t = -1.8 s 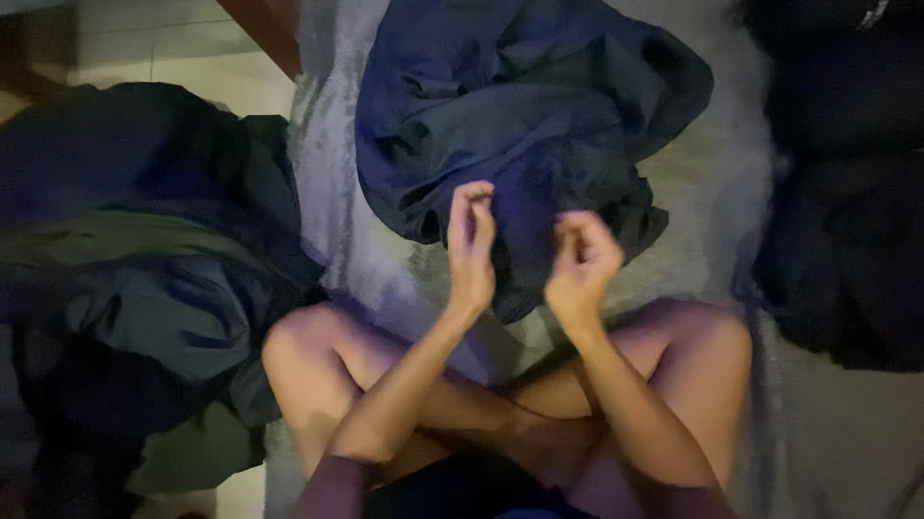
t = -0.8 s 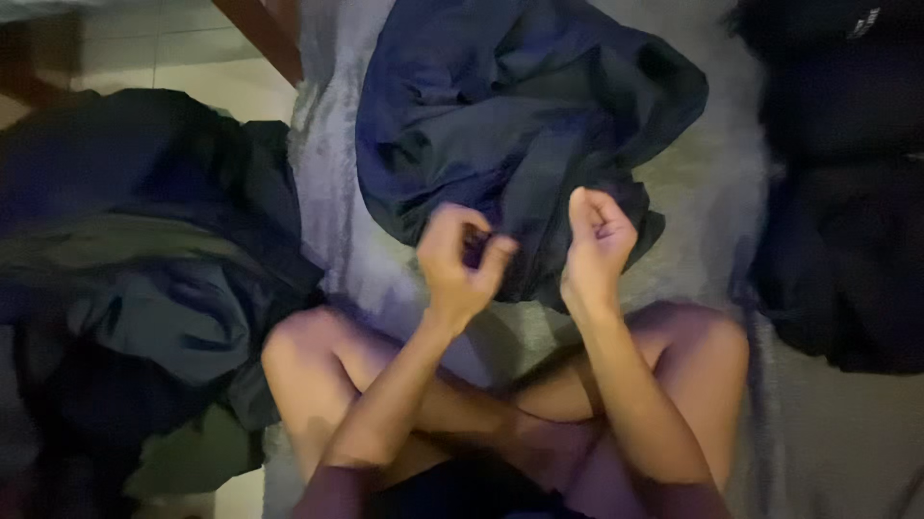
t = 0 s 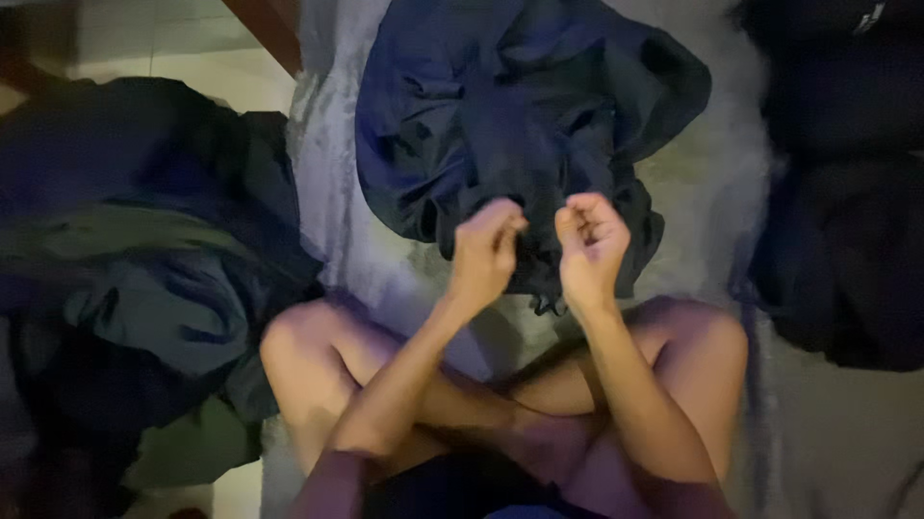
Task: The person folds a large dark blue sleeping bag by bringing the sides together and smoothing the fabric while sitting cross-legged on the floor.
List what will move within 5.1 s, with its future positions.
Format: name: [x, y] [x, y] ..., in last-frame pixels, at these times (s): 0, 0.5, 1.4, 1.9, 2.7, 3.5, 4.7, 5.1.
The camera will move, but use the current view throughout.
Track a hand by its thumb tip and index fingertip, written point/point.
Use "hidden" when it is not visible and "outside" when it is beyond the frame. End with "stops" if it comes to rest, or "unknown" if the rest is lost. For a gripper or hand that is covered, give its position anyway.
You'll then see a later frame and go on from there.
dark blue sleeping bag with green lining: [527, 133] [524, 136] [521, 141] [510, 146] [527, 138] [517, 129] [517, 130] [516, 146]
left hand: [523, 216]/[521, 227] [489, 220]/[493, 222] [467, 193]/[471, 204] [475, 171]/[477, 176] [465, 187]/[476, 208] [459, 189]/[472, 208] [442, 186]/[453, 225] [478, 265]/[460, 298]
right hand: [564, 208]/[565, 209] [562, 216]/[563, 217] [556, 181]/[552, 194] [578, 186]/[601, 179] [560, 188]/[567, 199] [558, 193]/[547, 225] [496, 288]/[501, 301] [549, 219]/[541, 231]

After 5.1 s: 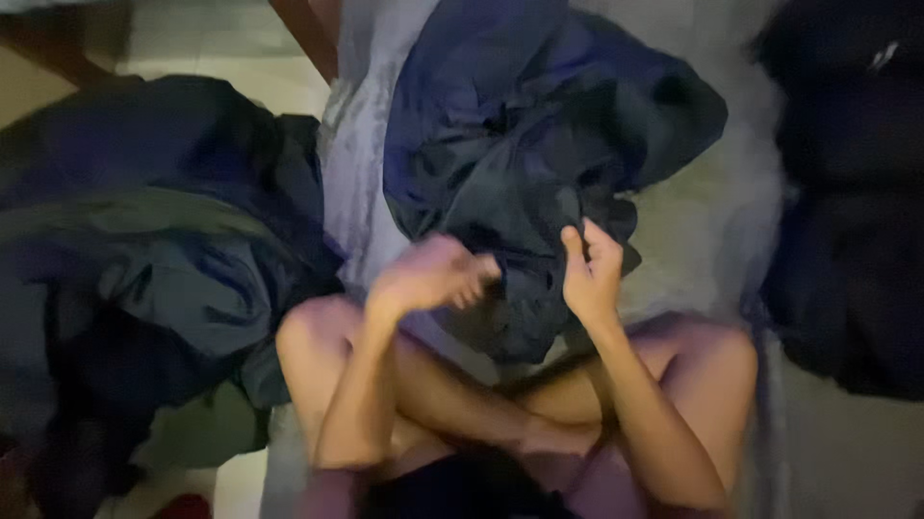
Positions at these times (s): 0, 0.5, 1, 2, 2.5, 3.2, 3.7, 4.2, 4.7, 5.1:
dark blue sleeping bag with green lining: [541, 156] [540, 164] [545, 165] [547, 167] [545, 191] [551, 224] [585, 226] [500, 223] [499, 253] [500, 237]
left hand: [499, 266]/[478, 299] [541, 289]/[511, 293] [535, 248]/[525, 247] [537, 289]/[519, 288] [479, 487]/[507, 449] [561, 386]/[593, 350] [535, 465]/[567, 458] [411, 191]/[392, 145] [388, 213]/[391, 210] [443, 211]/[391, 138]
right hand: [568, 228]/[560, 239] [540, 242]/[558, 256] [567, 231]/[563, 231] [516, 375]/[549, 355] [481, 325]/[470, 261] [620, 190]/[649, 205] [559, 99]/[535, 45] [497, 233]/[507, 199] [519, 342]/[523, 339] [571, 175]/[578, 119]

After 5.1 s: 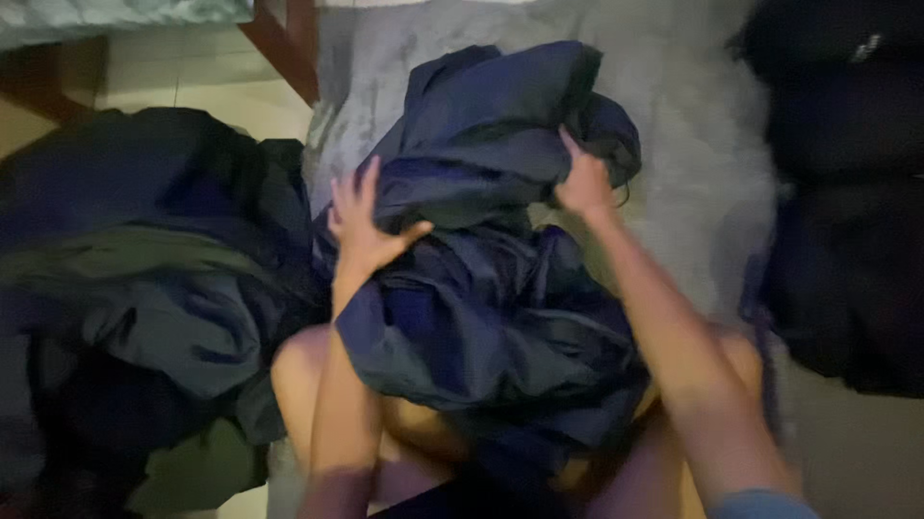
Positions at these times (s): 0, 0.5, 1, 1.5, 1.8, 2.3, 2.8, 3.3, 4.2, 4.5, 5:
dark blue sleeping bag with green lining: [491, 252] [585, 278] [516, 246] [537, 255] [523, 271] [524, 257] [513, 245] [520, 262] [612, 204] [554, 213] [533, 255]
left hand: [431, 231]/[374, 160] [549, 272]/[562, 267] [392, 252]/[382, 240] [499, 251]/[487, 213] [436, 261]/[405, 272] [492, 244]/[498, 205] [502, 177]/[460, 93] [446, 166]/[407, 125] [453, 230]/[444, 201] [383, 221]/[360, 205] [511, 284]/[498, 206]
right hand: [559, 184]/[562, 128] [657, 72]/outside [497, 256]/[524, 199] [554, 242]/[553, 241] [555, 282]/[542, 249] [569, 231]/[574, 199] [573, 289]/[552, 286] [600, 194]/[694, 141] [382, 62]/outside [478, 322]/[484, 244] outside/[534, 476]

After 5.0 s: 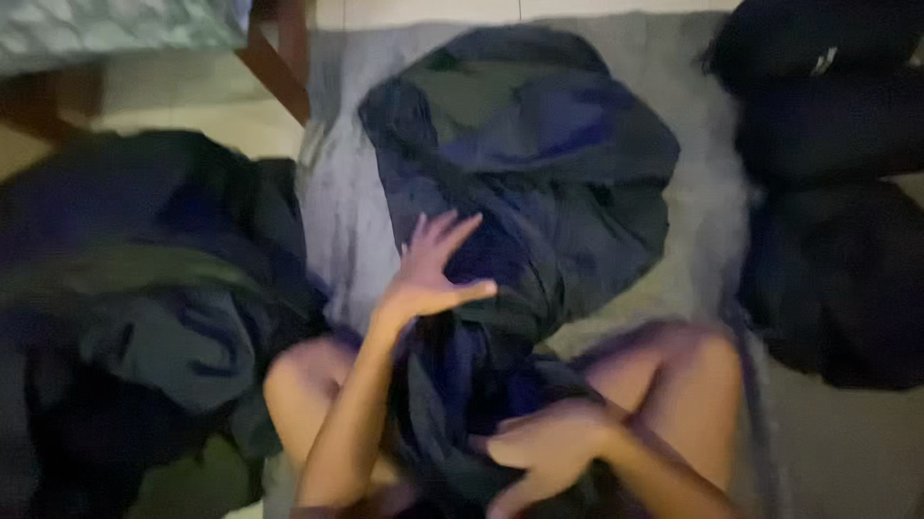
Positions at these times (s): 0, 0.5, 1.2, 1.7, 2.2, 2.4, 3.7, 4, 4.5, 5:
dark blue sleeping bag with green lining: [513, 267] [500, 260] [502, 239] [500, 238] [507, 225] [504, 213] [502, 208] [503, 217] [503, 186] [503, 204]
left hand: [494, 295]/[480, 221] [449, 233]/[432, 183] [391, 150]/[372, 177] [392, 182]/[390, 157] [366, 170]/[378, 128] [394, 146]/[407, 123] [383, 138]/[380, 130] [364, 172]/[379, 145] [341, 133]/[346, 105] [369, 131]/[379, 121]
right hand: outside/[520, 483] [533, 352]/[532, 334] [638, 127]/[634, 122] [602, 153]/[606, 136] [646, 158]/[662, 137] [625, 126]/[621, 121] [636, 113]/[636, 113] [611, 139]/[614, 114] [658, 100]/[655, 101] [626, 140]/[632, 113]

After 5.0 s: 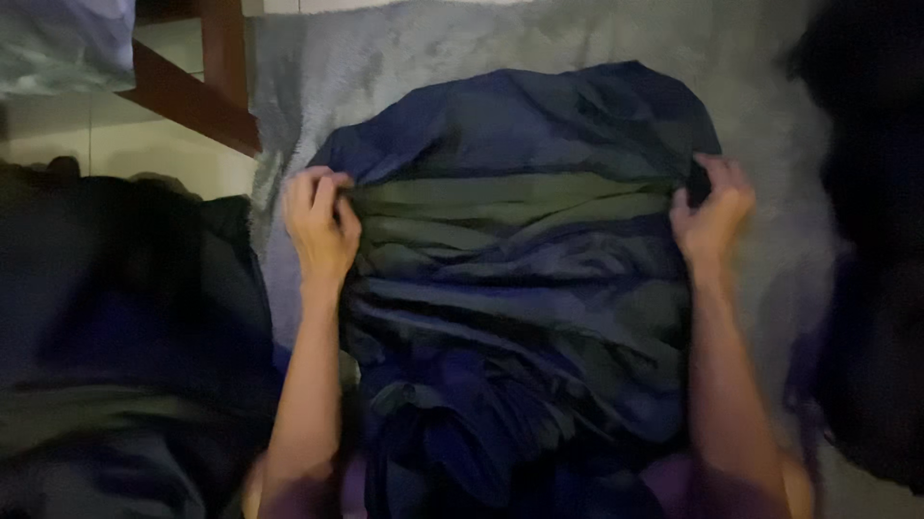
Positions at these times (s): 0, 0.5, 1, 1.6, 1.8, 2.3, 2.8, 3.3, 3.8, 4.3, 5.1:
dark blue sleeping bag with green lining: [517, 288] [511, 293] [506, 298] [511, 293] [514, 296] [510, 296] [513, 302] [514, 317] [518, 309] [521, 302] [520, 322]
left hand: [333, 198]/[346, 185] [348, 218]/[343, 194] [288, 217]/[295, 187] [354, 215]/[371, 184] [308, 220]/[317, 162] [323, 190]/[319, 157] [368, 261]/[364, 205] [328, 210]/[316, 185] [345, 210]/[332, 210] [309, 153]/[310, 129] [428, 296]/[421, 279]
right hand: [681, 190]/[694, 155] [650, 188]/[658, 174] [696, 183]/[707, 165] [648, 213]/[635, 181] [705, 193]/[698, 148] [680, 171]/[686, 141] [646, 196]/[663, 137] [662, 184]/[719, 141] [632, 233]/[637, 178] [713, 123]/[747, 109] [574, 299]/[570, 272]

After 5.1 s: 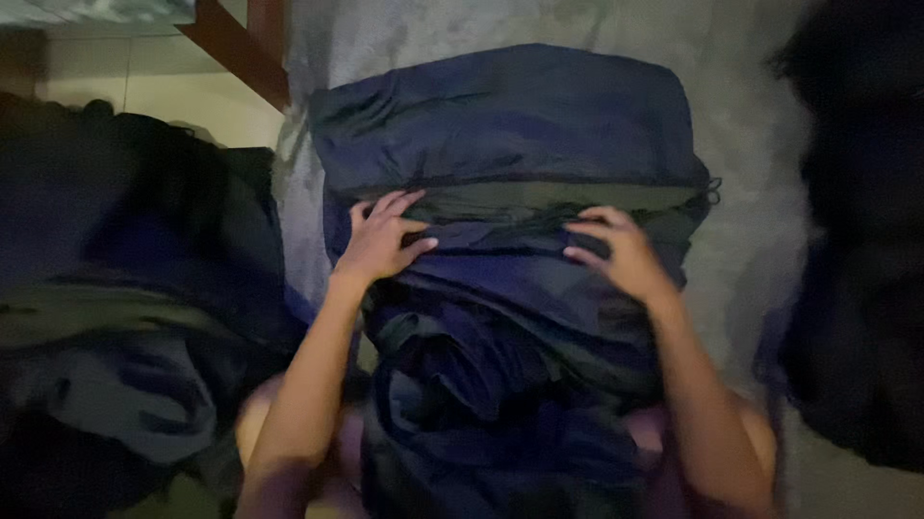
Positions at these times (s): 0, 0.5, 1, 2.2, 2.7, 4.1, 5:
dark blue sleeping bag with green lining: [517, 274] [516, 253] [515, 255] [513, 272] [514, 295] [520, 301] [518, 306]
left hand: [434, 245]/[429, 231] [389, 109]/[323, 36] [366, 124]/[386, 114] [422, 124]/[416, 126] [431, 157]/[430, 158] [385, 169]/[389, 172] [388, 182]/[395, 168]
right hand: [568, 253]/[566, 230] [681, 82]/[683, 73] [663, 130]/[650, 110] [607, 114]/[615, 133] [604, 153]/[606, 161] [648, 170]/[646, 159] [628, 191]/[633, 180]

